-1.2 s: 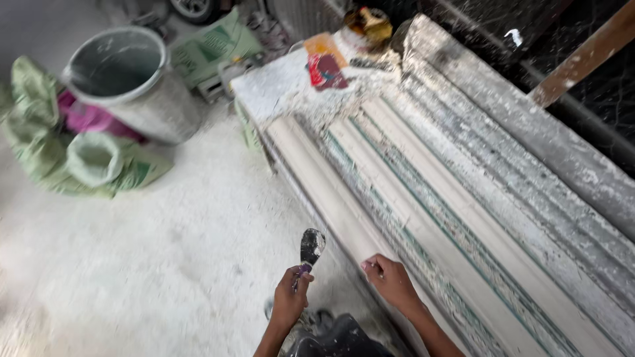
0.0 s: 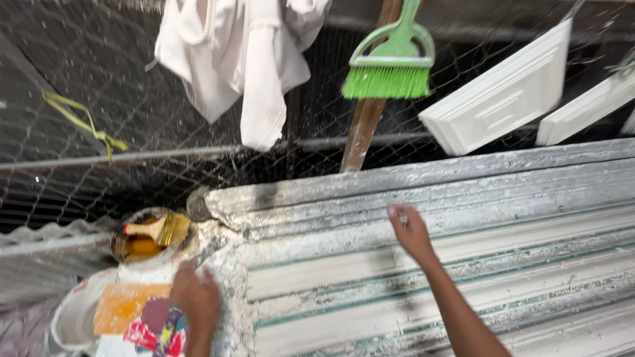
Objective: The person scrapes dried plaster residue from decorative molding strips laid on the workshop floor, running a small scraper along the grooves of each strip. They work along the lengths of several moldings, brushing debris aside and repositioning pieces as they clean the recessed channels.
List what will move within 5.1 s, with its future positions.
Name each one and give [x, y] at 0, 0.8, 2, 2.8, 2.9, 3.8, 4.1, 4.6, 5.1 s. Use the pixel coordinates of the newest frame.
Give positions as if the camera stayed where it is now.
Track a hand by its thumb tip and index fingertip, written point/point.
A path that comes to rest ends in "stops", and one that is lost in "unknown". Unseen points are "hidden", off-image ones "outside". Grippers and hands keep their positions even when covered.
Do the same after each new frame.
green hand brush: [391, 61] [351, 247] [296, 280] [364, 270] [345, 265] [321, 280] [377, 157] [361, 80] hidden
small metal scraper blade: [404, 218] [372, 228] [380, 311] [392, 302] [394, 306] hidden hidden hidden hidden
left hand: [208, 267]/[193, 260] [351, 239]/[347, 247] [306, 286]/[306, 279] [361, 288]/[357, 287] [344, 283]/[343, 267] [318, 276]/[315, 269] [362, 157]/[362, 146] [333, 105]/[301, 85] [240, 277]/[217, 278]
right hand: [392, 215]/[393, 214] [370, 226]/[365, 221] [372, 312]/[373, 300] [386, 305]/[388, 292] [388, 308]/[389, 294] [366, 298]/[377, 274] [398, 166]/[397, 148] [387, 126]/[381, 117] [412, 266]/[414, 271]

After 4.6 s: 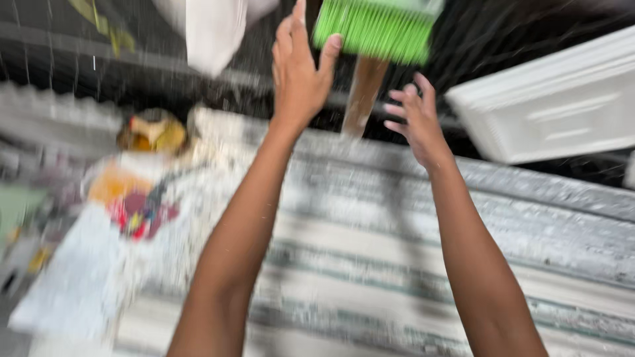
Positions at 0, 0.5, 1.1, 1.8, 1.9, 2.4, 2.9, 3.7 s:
long white plaster molding strip: [417, 253] [417, 253] [430, 281] [459, 273] [469, 278] [453, 296] [440, 283] [393, 258]
left hand: [335, 44]/[301, 8] [225, 205]/[207, 199] [206, 212]/[203, 211] [353, 253]/[364, 241] [349, 251]/[363, 240] [326, 264]/[331, 254] [336, 246]/[335, 240] [192, 257]/[168, 246]
right hand: [412, 94]/[417, 83] [402, 265]/[401, 270] [415, 257]/[416, 265] [548, 280]/[525, 283] [584, 289]/[572, 289] [580, 309]/[599, 319] [546, 273]/[580, 272] [460, 337]/[453, 341]

